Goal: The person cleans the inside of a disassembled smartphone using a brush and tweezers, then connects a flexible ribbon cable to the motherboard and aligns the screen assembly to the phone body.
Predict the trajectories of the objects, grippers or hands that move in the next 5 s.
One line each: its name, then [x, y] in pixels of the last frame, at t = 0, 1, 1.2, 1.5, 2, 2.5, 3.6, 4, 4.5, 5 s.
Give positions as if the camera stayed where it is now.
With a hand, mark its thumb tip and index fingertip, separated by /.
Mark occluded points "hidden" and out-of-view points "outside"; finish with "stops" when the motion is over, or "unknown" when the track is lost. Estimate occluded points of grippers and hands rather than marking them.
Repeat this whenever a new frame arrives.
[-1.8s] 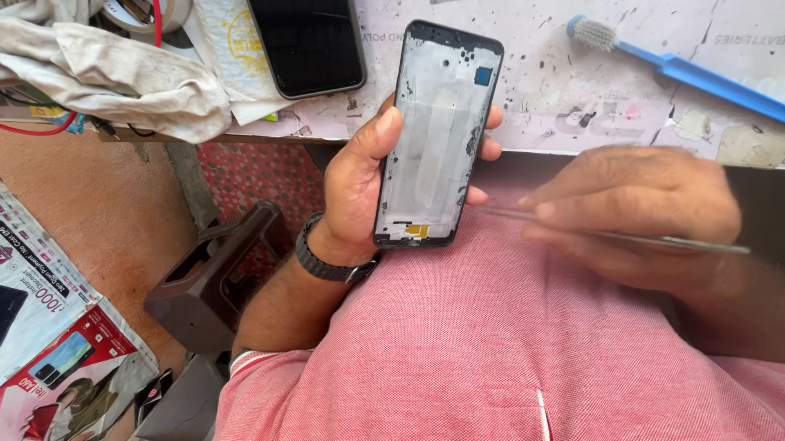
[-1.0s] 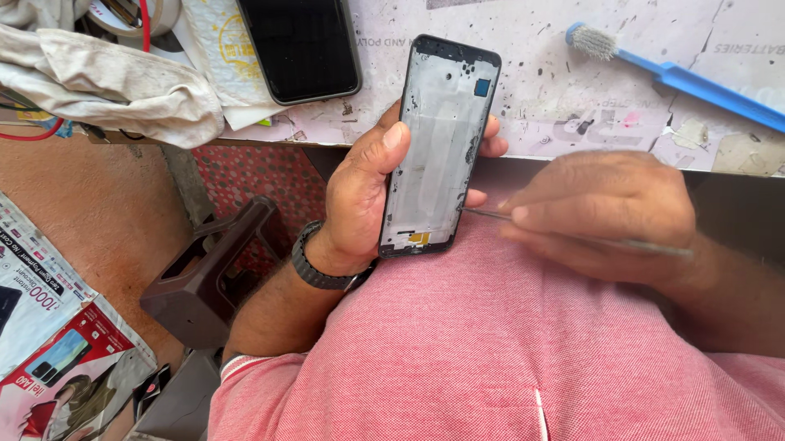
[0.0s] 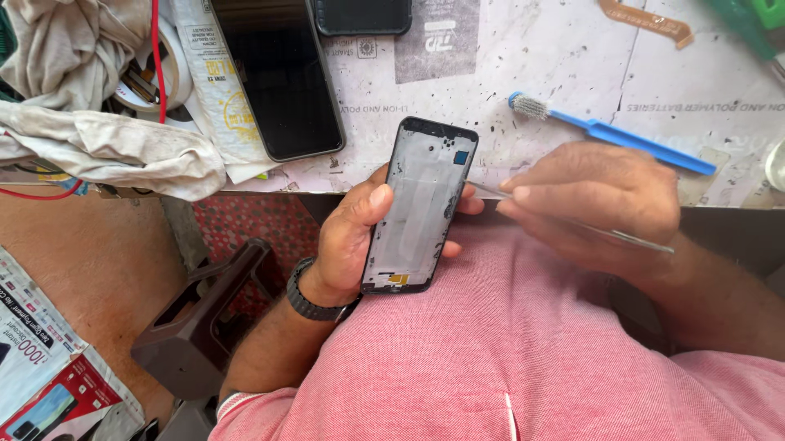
disassembled smartphone frame: [420, 206] [426, 200] [420, 198] [425, 216] [425, 216] [422, 216] [438, 221] [437, 213] [449, 239] [447, 239]
blue toothbrush: [610, 134] [626, 108] [545, 192] [591, 158] [558, 212] [599, 170] [584, 137] [489, 202] [548, 183] [552, 184]
metal tweezers: [570, 220] outside stops
left hand: [382, 187]/[447, 161] [380, 158]/[472, 149] [376, 152]/[469, 149] [384, 165]/[472, 162] [378, 166]/[467, 183] [375, 173]/[463, 182] [353, 132]/[473, 172] [408, 161]/[484, 184] [429, 186]/[495, 219] [427, 190]/[493, 227]
right hand: [507, 201]/[524, 188] [628, 147]/[664, 133] [584, 188]/[566, 179] [638, 149]/[614, 162] [598, 184]/[594, 201] [610, 154]/[608, 167] [605, 159]/[619, 154] [525, 209]/[508, 203] [540, 182]/[520, 191] [540, 180]/[536, 184]

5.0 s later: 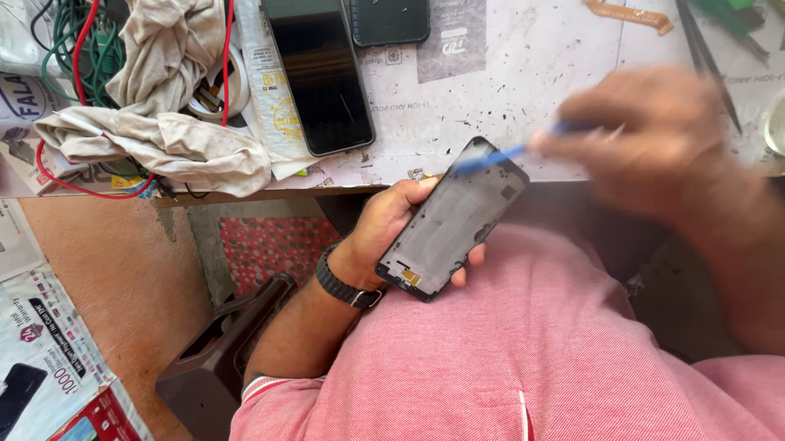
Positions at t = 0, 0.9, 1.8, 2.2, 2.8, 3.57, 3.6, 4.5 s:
disassembled smartphone frame: [453, 219] [466, 160] [436, 122] [462, 141] [460, 178] [448, 183] [447, 183] [442, 171]
blue toothbrush: [534, 145] [609, 77] [455, 230] [459, 220] [463, 229] [513, 152] [519, 136] [691, 71]
metal tweezers: [704, 56] [704, 56] [704, 56] [704, 56] [704, 56] [704, 56] [704, 56] [704, 22]
left hand: [433, 177]/[492, 204] [432, 117]/[501, 132] [382, 85]/[460, 71] [423, 92]/[494, 97] [450, 120]/[502, 143] [432, 121]/[498, 145] [431, 122]/[497, 145] [407, 103]/[487, 110]
right hand: [525, 144]/[520, 144] [636, 112]/[642, 95] [504, 226]/[478, 217] [508, 202]/[487, 203] [466, 218]/[483, 212] [555, 125]/[537, 137] [563, 122]/[541, 135] [707, 65]/[726, 29]

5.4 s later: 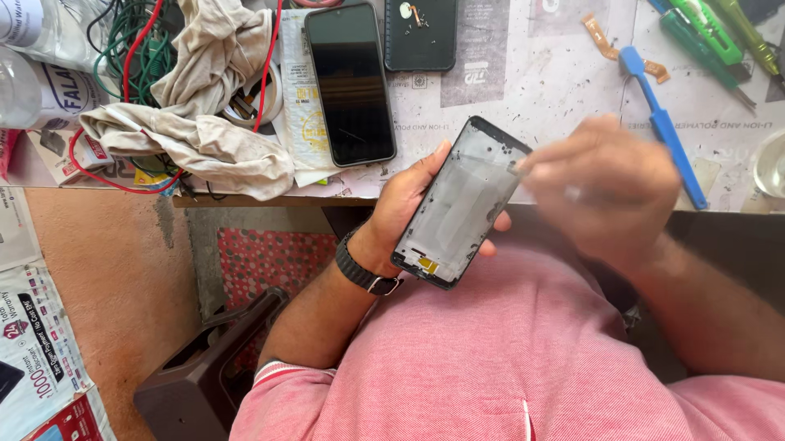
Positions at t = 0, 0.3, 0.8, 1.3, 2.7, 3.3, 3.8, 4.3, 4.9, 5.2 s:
disassembled smartphone frame: [462, 202] [467, 210] [460, 213] [462, 214] [454, 201] [458, 189] [451, 178] [454, 180] [455, 173] [452, 171]
metal tweezers: [558, 186] [523, 222] [571, 183] [587, 162] [616, 194] [577, 235] [555, 257] [548, 280] [544, 279] [539, 266]
left hand: [440, 143]/[505, 165] [442, 148]/[506, 167] [442, 151]/[507, 176] [441, 154]/[505, 175] [425, 144]/[490, 161] [423, 142]/[486, 148] [410, 133]/[479, 137] [416, 133]/[480, 137] [414, 128]/[477, 125] [413, 123]/[478, 125]
right hand: [515, 188]/[534, 195] [513, 198]/[529, 203] [534, 187]/[553, 182] [551, 171]/[572, 171] [594, 190]/[614, 196] [556, 225]/[574, 224] [530, 267]/[540, 270] [531, 275]/[540, 268] [519, 279]/[531, 273] [510, 273]/[521, 268]

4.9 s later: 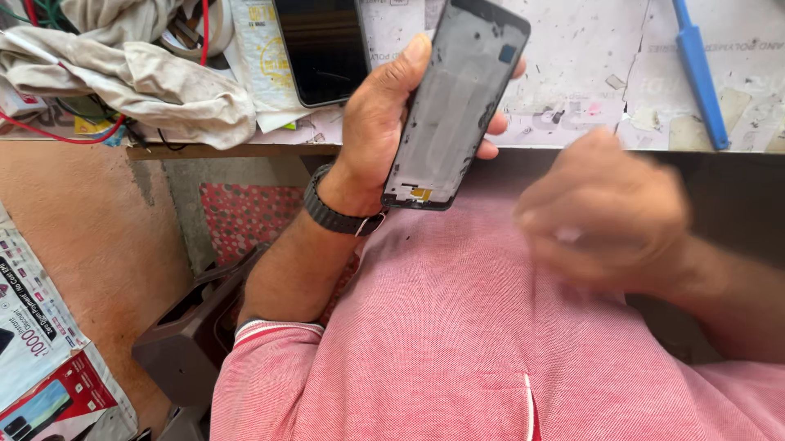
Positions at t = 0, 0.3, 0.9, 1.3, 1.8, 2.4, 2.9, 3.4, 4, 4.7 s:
disassembled smartphone frame: [455, 103] [452, 100] [464, 102] [457, 100] [456, 94] [471, 94] [401, 110] [438, 100] [437, 69] [440, 102]
blue toothbrush: [692, 49] [692, 49] [692, 49] [692, 49] [692, 49] [692, 49] [692, 49] [695, 20] [515, 141] [561, 88]
metal tweezers: [558, 230] [547, 215] [560, 193] [557, 211] [576, 177] [470, 214] outside outside outside outside
left hand: [404, 42]/[485, 40] [404, 34]/[486, 39] [412, 35]/[496, 42] [406, 30]/[490, 35] [410, 28]/[493, 34] [424, 28]/[510, 36] [354, 34]/[449, 28] [392, 37]/[478, 27] outside [398, 24]/[489, 44]
right hand: [527, 230]/[543, 223] [516, 224]/[531, 217] [528, 210]/[534, 204] [527, 203]/[538, 202] [536, 187]/[550, 191] [468, 204]/[482, 197] [704, 133]/[714, 121] [701, 59]/[745, 49] [538, 178]/[523, 155] [599, 108]/[584, 93]

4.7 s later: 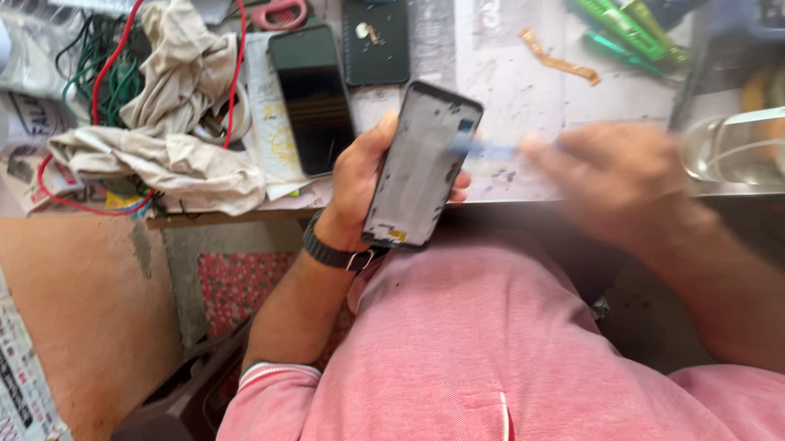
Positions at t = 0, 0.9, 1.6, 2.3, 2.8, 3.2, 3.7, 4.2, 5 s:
disassembled smartphone frame: [422, 165] [448, 165] [441, 168] [450, 145] [392, 135] [335, 159] [286, 186] [310, 176] [306, 184]
blue toothbrush: [509, 149] [485, 143] [536, 123] [425, 200] [598, 114] [677, 15] [743, 33] stops
orange ribbon cable: [557, 62] [557, 62] [557, 62] [557, 62] [557, 62] [557, 62] [593, 71] outside [662, 14]
left hand: [385, 112]/[456, 122] [410, 95]/[488, 119] [420, 110]/[482, 109] [430, 93]/[486, 101] [343, 74]/[426, 66] [270, 129]/[353, 99] [215, 182]/[312, 131] [241, 161]/[335, 105] [236, 181]/[328, 117]
right hand: [540, 162]/[525, 152] [511, 143]/[484, 128] [552, 137]/[545, 112] [469, 199]/[447, 191] [614, 151]/[609, 126] [663, 76]/[685, 50] [449, 97]/[468, 35] [689, 11]/[685, 11] [510, 34]/[499, 8]

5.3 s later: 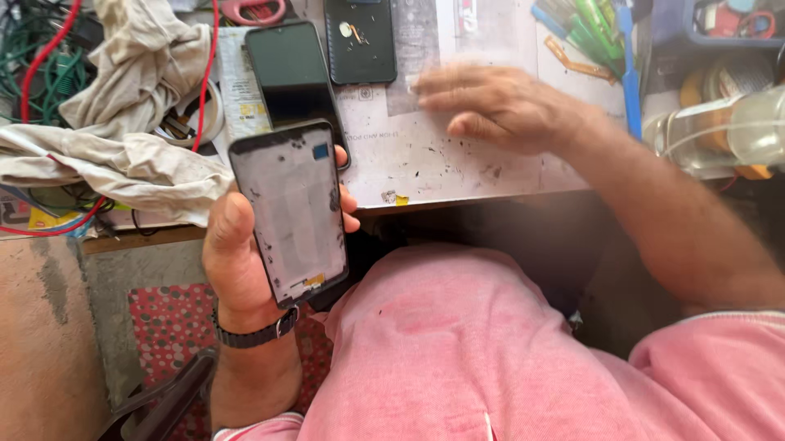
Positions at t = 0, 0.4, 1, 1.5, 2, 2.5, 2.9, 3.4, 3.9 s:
disassembled smartphone frame: [290, 212] [287, 225] [278, 237] [339, 211] [302, 203] [272, 227] [277, 234] [299, 227] [293, 226]
black phone back cover: [359, 37] [359, 37] [359, 37] [422, 51] outside outside stops
left hand: [223, 203]/[311, 146] [220, 221]/[309, 160] [220, 227]/[301, 173] [287, 180]/[353, 144] [240, 177]/[316, 142] [210, 210]/[293, 164] [224, 223]/[298, 182] [249, 207]/[318, 168] [241, 209]/[314, 172]
right hand: [449, 111]/[431, 61] [436, 127]/[422, 48] [530, 193]/[559, 110] [425, 116]/[450, 48] [388, 1]/outside outside [552, 176]/[601, 107] [522, 168]/[575, 90] [560, 140]/[566, 91]

